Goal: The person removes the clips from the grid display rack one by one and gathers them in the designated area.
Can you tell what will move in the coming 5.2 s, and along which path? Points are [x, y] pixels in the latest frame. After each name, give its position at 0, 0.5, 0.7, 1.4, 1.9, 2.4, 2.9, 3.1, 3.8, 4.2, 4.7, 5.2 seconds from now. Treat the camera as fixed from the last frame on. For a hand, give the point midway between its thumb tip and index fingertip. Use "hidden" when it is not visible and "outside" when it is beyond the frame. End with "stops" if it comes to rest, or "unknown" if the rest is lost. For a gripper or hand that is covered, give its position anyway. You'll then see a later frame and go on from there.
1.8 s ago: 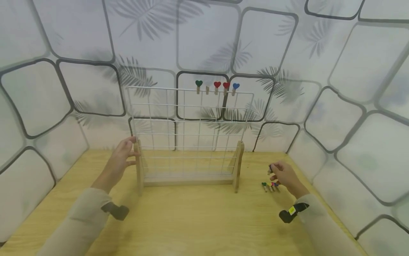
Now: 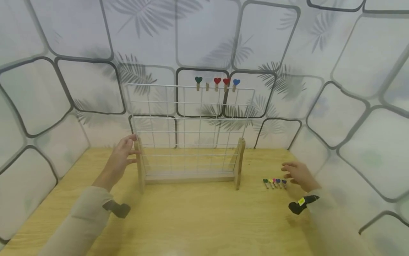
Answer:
dark green heart clip: [199, 82] [199, 82] [199, 82] [199, 82] [198, 83] [198, 83] [196, 75] [197, 82] [258, 145] [275, 163] [288, 180] [289, 183]
right hand: [283, 164] [256, 136] [244, 123] [201, 74] [198, 80] [198, 79] [198, 72] [199, 80] [257, 143] [274, 161] [289, 178] [290, 182]

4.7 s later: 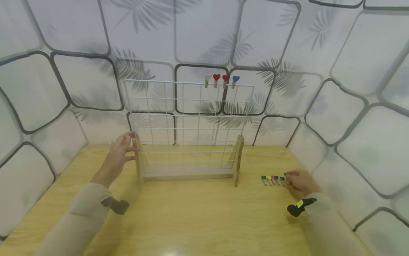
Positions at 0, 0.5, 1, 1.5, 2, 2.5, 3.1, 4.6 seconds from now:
white heart clip: [207, 80] [207, 80] [207, 80] [207, 80] [207, 80] [207, 80] [209, 77] [288, 167]
right hand: [287, 175] [288, 179] [284, 163] [250, 134] [217, 89] [206, 72] [209, 72] [287, 161]

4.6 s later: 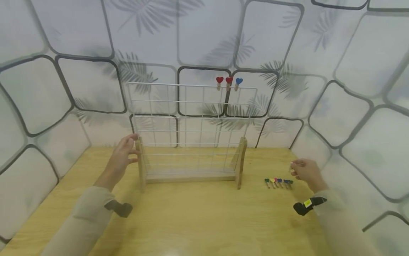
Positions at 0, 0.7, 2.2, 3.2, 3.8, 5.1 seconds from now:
white heart clip: [292, 169] [298, 186] stops
red heart clip: [219, 82] [219, 82] [219, 82] [219, 82] [218, 76] [267, 184]
right hand: [291, 163] [299, 182] [250, 101] [219, 78] [220, 74] [266, 182]

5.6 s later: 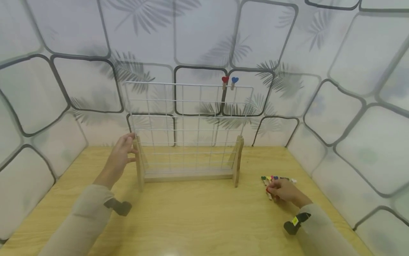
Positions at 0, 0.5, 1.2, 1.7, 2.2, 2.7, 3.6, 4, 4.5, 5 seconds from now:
red heart clip: [225, 82] [225, 82] [225, 82] [225, 82] [225, 81] [224, 81] [250, 150] [264, 177] [273, 192] [272, 195]
right hand: [267, 191] [263, 169] [238, 111] [232, 71] [224, 80] [224, 80] [248, 148] [264, 173] [272, 189] [273, 185]

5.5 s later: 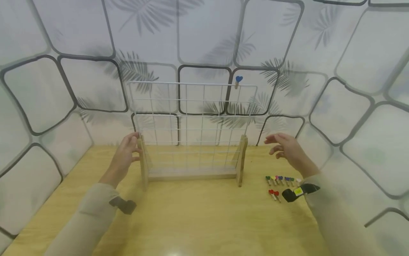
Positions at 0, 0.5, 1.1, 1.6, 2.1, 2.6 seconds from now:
blue heart clip: [238, 81] [238, 81] [237, 82] [240, 79] [263, 131] [279, 170]
right hand: [268, 137] [256, 89] [235, 80] [238, 78] [260, 128] [277, 166]

